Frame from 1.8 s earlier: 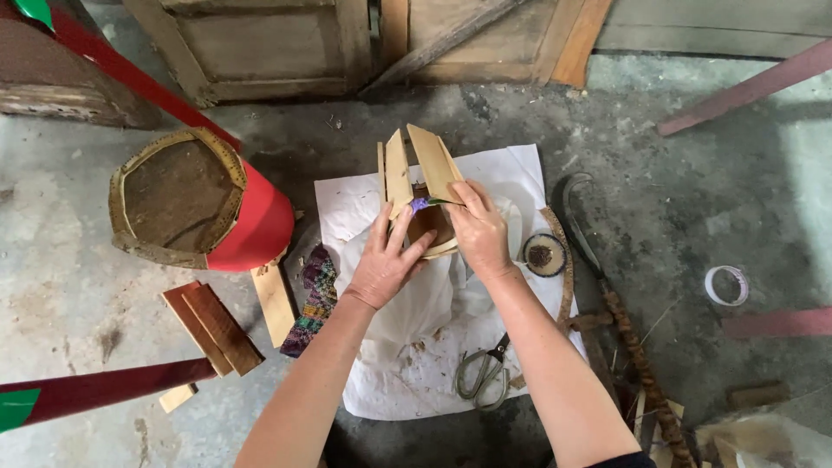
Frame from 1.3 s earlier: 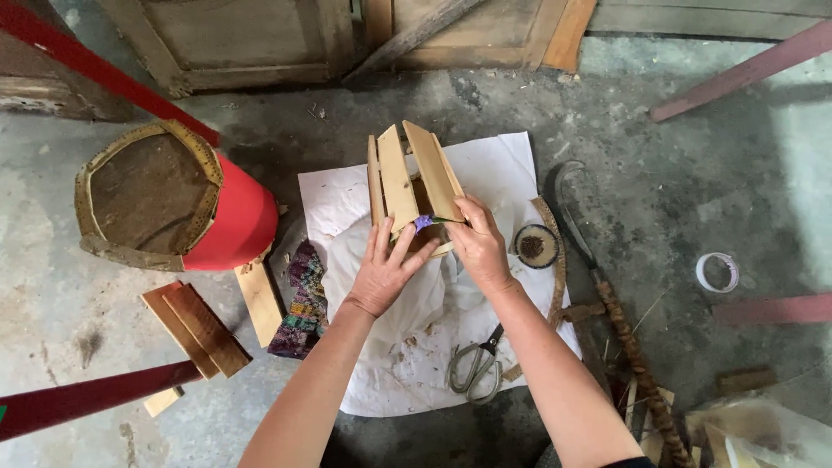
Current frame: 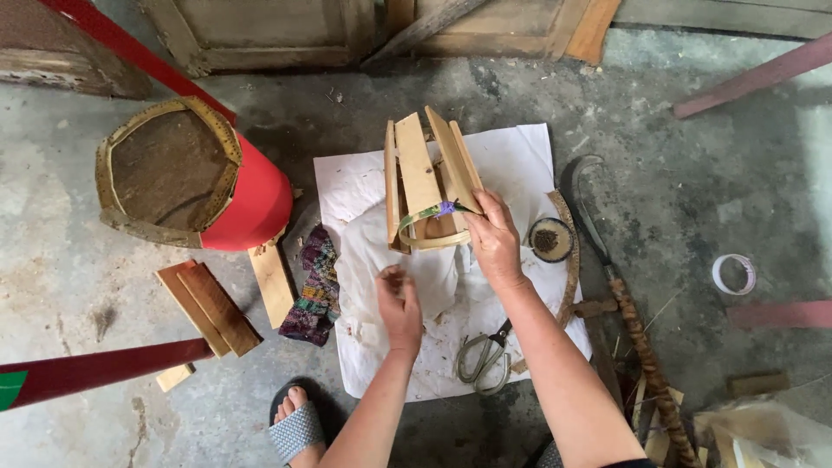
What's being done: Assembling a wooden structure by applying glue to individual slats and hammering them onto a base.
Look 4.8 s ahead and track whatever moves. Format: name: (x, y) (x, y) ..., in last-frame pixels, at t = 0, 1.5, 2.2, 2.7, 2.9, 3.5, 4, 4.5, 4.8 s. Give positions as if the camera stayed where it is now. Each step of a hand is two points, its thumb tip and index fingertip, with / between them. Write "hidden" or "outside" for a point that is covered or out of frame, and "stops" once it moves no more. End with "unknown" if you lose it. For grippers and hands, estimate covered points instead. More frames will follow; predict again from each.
wooden slat cylinder: (432, 182) (430, 182) (433, 182) (434, 185) (434, 186) (431, 196) (428, 198) stops
pale wooden slat with a knot: (416, 165) (408, 181) (413, 183) (414, 184) (414, 186) (405, 199) (401, 204) stops
left hand: (410, 278)/(401, 269) (430, 237)/(426, 242) (429, 242)/(421, 242) (439, 243)/(428, 240) (433, 245)/(426, 247) (422, 263)/(419, 261) (441, 268)/(435, 276) (448, 249)/(443, 255) (448, 248)/(443, 252)
right hand: (464, 212)/(462, 212) (459, 264)/(455, 254) (453, 247)/(454, 255) (450, 247)/(454, 256) (446, 249)/(450, 255) (446, 250)/(449, 254) (445, 251)/(446, 253) (444, 247)/(442, 249) (442, 249)/(440, 249)

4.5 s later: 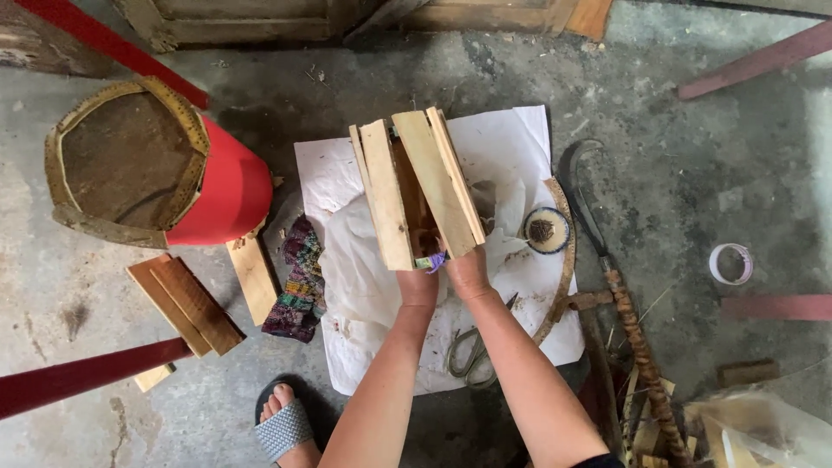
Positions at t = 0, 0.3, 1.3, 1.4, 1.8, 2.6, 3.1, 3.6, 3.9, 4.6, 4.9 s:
wooden-handled hammer: (602, 359) (602, 359) (602, 359) (602, 359) (602, 359) (502, 339) (491, 328) stops
right hand: (435, 244)/(434, 245) (434, 246)/(431, 245) (487, 300)/(480, 280) (525, 317)/(523, 304) (574, 342)/(605, 332) (480, 323)/(488, 302) (465, 296)/(468, 277) stops

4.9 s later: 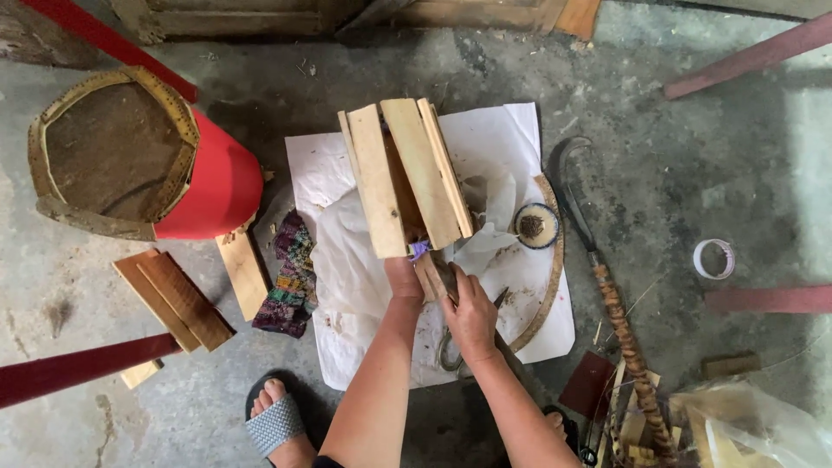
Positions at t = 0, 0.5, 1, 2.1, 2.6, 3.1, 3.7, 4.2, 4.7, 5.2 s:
wooden-handled hammer: (472, 316) (470, 316) (475, 314) (475, 318) (474, 317) (474, 315) (474, 315) (476, 315) (474, 315) (503, 322)
left hand: (431, 243)/(423, 237) (431, 241)/(423, 235) (432, 236)/(425, 237) (417, 236)/(411, 222) (418, 259)/(416, 271) (416, 255)/(412, 260) (419, 243)/(409, 243) (416, 244)/(402, 235) (400, 240)/(390, 235) (414, 246)/(409, 243)
right hand: (448, 289)/(452, 265) (442, 285)/(454, 265) (447, 279)/(459, 257) (445, 285)/(455, 263) (446, 286)/(456, 263) (443, 284)/(457, 264) (442, 287)/(453, 263) (443, 287)/(452, 264) (437, 284)/(448, 263) (482, 301)/(499, 283)

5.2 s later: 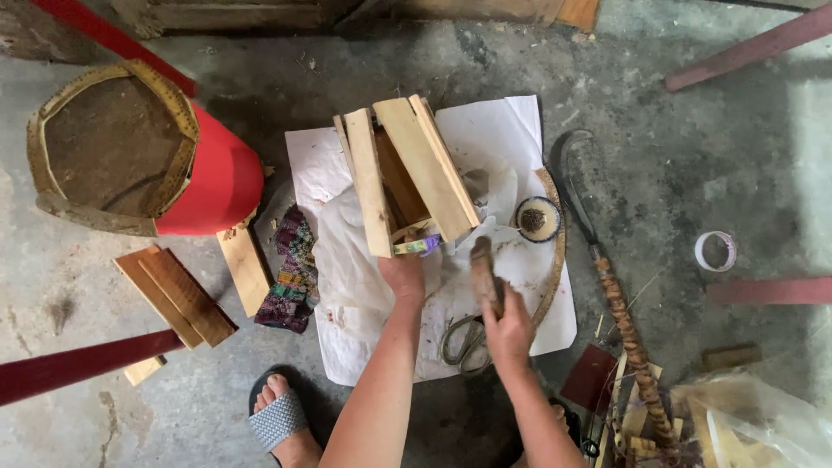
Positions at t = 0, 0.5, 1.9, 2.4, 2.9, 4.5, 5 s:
wooden slat cylinder: (403, 178) (403, 176) (413, 162) (415, 161) (412, 158) (470, 284) (442, 329)
wooden-handled hammer: (504, 319) (546, 317) stops
pale wooden slat with a knot: (368, 183) (364, 182) (388, 161) (389, 160) (385, 156) (474, 222) (427, 234)
left hand: (414, 244)/(409, 241) (404, 239)/(410, 240) (409, 226)/(405, 217) (412, 225)/(411, 221) (408, 229)/(410, 226) (416, 302)/(412, 283) unknown
right hand: (483, 298)/(499, 280) (524, 306)/(546, 296) (472, 221)/(468, 178) (474, 219)/(471, 177) (470, 217)/(468, 172) (562, 352)/(562, 327) (490, 350)/(494, 342)

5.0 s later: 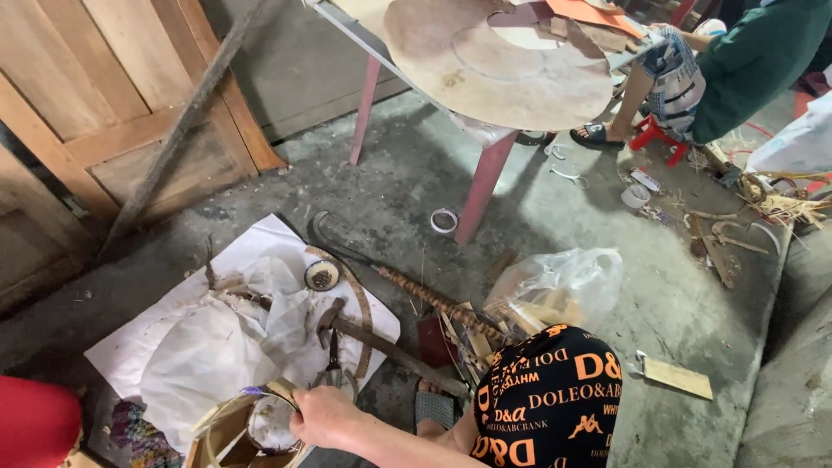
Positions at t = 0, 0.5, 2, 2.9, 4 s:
wooden slat cylinder: (250, 429) (245, 459) (273, 431) (270, 433) (267, 438)
pale wooden slat with a knot: (228, 375) (211, 408) (232, 389) stops
brown wooden slat: hidden (212, 443) (229, 423) stops
right hand: (299, 416)/(307, 409) (289, 430)/(291, 431) outside (314, 404)/(305, 382) (237, 345)/(235, 343)

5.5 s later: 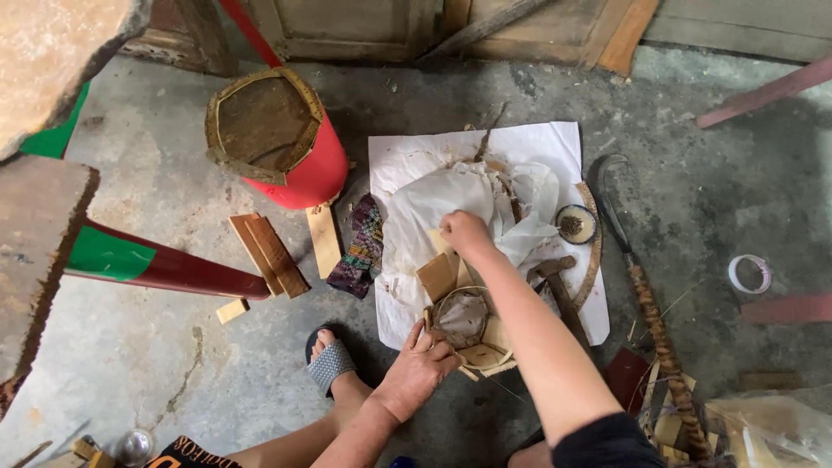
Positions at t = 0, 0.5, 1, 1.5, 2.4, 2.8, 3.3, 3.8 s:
wooden slat cylinder: (471, 330) (479, 330) (477, 331) (475, 330) (477, 325) (476, 325) (468, 315) (464, 307)
pale wooden slat with a knot: (447, 255) (476, 284) (460, 282) (450, 283) (471, 282) (468, 281) (464, 277) (465, 272)
left hand: (446, 367)/(457, 357) (452, 368)/(454, 367) (454, 371)/(462, 362) (457, 367)/(465, 353) (448, 358)/(451, 359) (448, 358)/(449, 358) (441, 353)/(444, 340) (442, 338)/(441, 324)
right hand: (446, 234)/(444, 233) (481, 285)/(478, 278) (464, 297)/(459, 256) (447, 283)/(460, 256) (473, 286)/(475, 279) (473, 285)/(469, 272) (464, 275)/(462, 268) (466, 272)/(463, 262)

